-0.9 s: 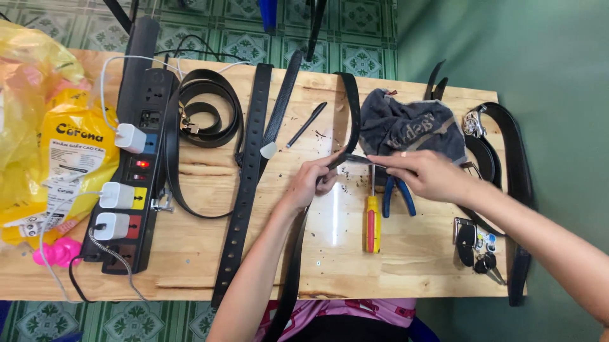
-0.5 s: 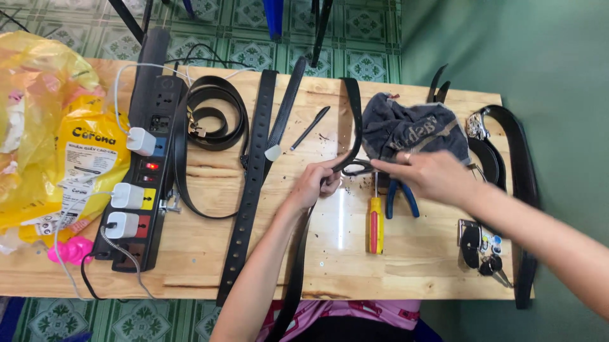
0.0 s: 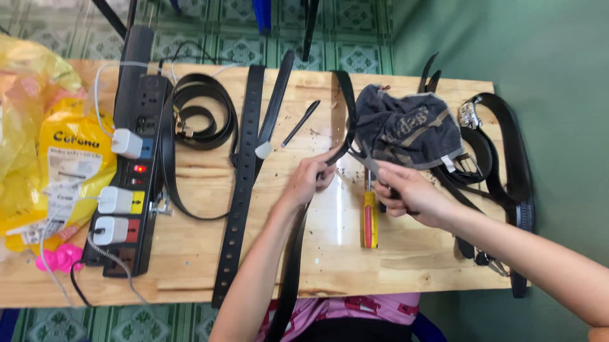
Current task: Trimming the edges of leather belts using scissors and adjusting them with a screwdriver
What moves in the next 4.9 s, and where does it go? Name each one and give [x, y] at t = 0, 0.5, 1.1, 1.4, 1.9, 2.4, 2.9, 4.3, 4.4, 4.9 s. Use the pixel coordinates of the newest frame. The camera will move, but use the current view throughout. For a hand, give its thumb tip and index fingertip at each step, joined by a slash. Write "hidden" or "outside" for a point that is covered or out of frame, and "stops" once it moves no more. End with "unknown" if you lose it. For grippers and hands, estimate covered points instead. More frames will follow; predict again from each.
long black leather belt strap: [323, 169] [320, 171] [320, 174] [322, 170] [317, 171] [316, 169] [318, 167] [336, 161] stops
black-handled scissors: [373, 168] [362, 161] [365, 165] [375, 166] [360, 159] [359, 155] [364, 157] [376, 167] [375, 165] [371, 169]
left hand: [324, 169]/[344, 151] [322, 168]/[344, 149] [324, 170]/[345, 151] [324, 169]/[342, 147] [323, 168]/[342, 149] [320, 165]/[341, 148] [321, 165]/[340, 146] [340, 166]/[347, 147] stops
right hand: [379, 171]/[368, 157] [387, 161]/[369, 156] [392, 160]/[372, 158] [379, 167]/[364, 153] [388, 158]/[367, 155] [382, 160]/[363, 155] [383, 167]/[362, 154] [386, 179]/[372, 160] [385, 179]/[371, 161] [378, 181]/[368, 166]

